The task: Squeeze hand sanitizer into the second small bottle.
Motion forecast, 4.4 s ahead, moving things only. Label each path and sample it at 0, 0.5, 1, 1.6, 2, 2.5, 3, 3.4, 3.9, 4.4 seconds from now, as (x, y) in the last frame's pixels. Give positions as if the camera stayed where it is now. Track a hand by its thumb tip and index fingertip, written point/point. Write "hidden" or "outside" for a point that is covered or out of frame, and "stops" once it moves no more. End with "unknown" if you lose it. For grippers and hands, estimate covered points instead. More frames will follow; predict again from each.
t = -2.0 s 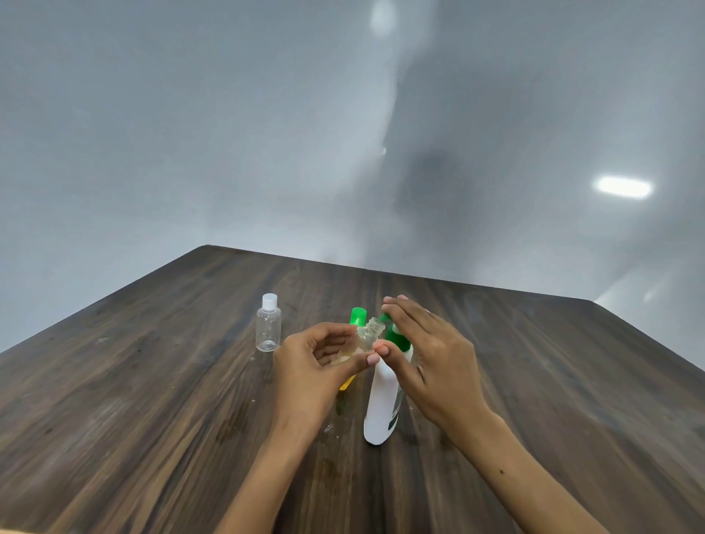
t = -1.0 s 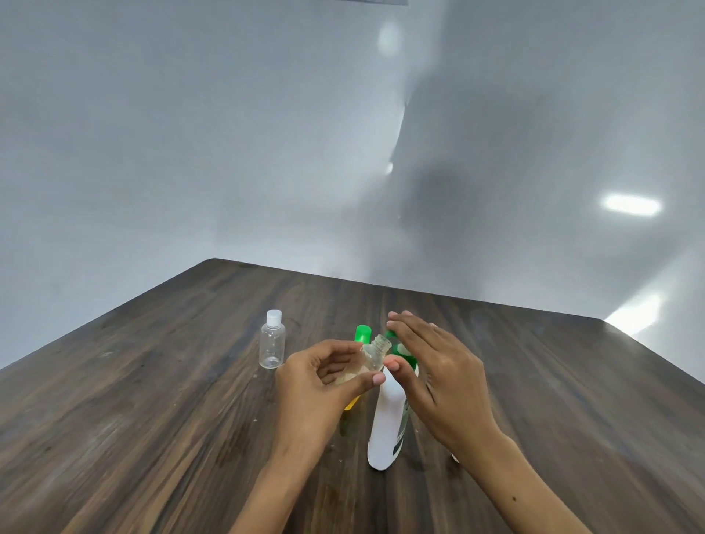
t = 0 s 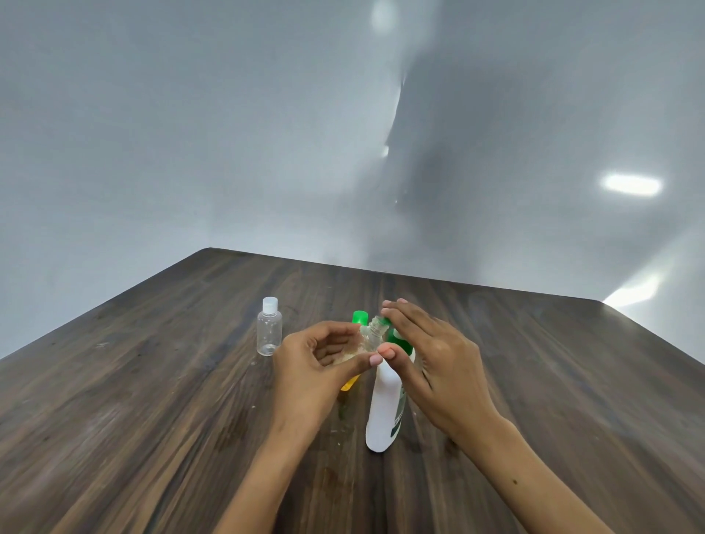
right hand: (381, 333)/(382, 310) (382, 341)/(379, 301) (387, 333)/(378, 299) (377, 347)/(376, 306) (380, 346)/(377, 306) (382, 336)/(380, 305) (374, 345)/(378, 313) (364, 349)/(379, 314) (374, 336)/(374, 308) (391, 332)/(382, 307)

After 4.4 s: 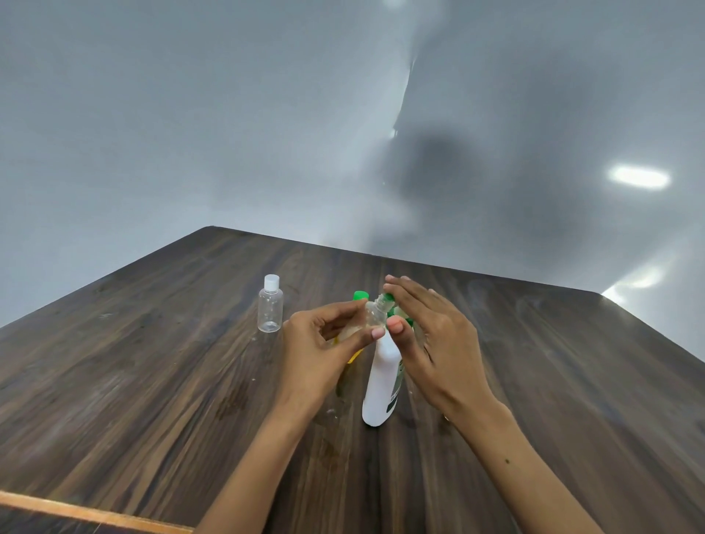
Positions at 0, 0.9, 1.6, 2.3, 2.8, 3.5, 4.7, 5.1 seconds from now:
right hand: (392, 306)/(383, 284) (381, 313)/(381, 290) (375, 311)/(380, 290) (387, 302)/(381, 285) (395, 305)/(382, 290) (390, 310)/(382, 290) (392, 305)/(386, 279) (383, 308)/(381, 289)

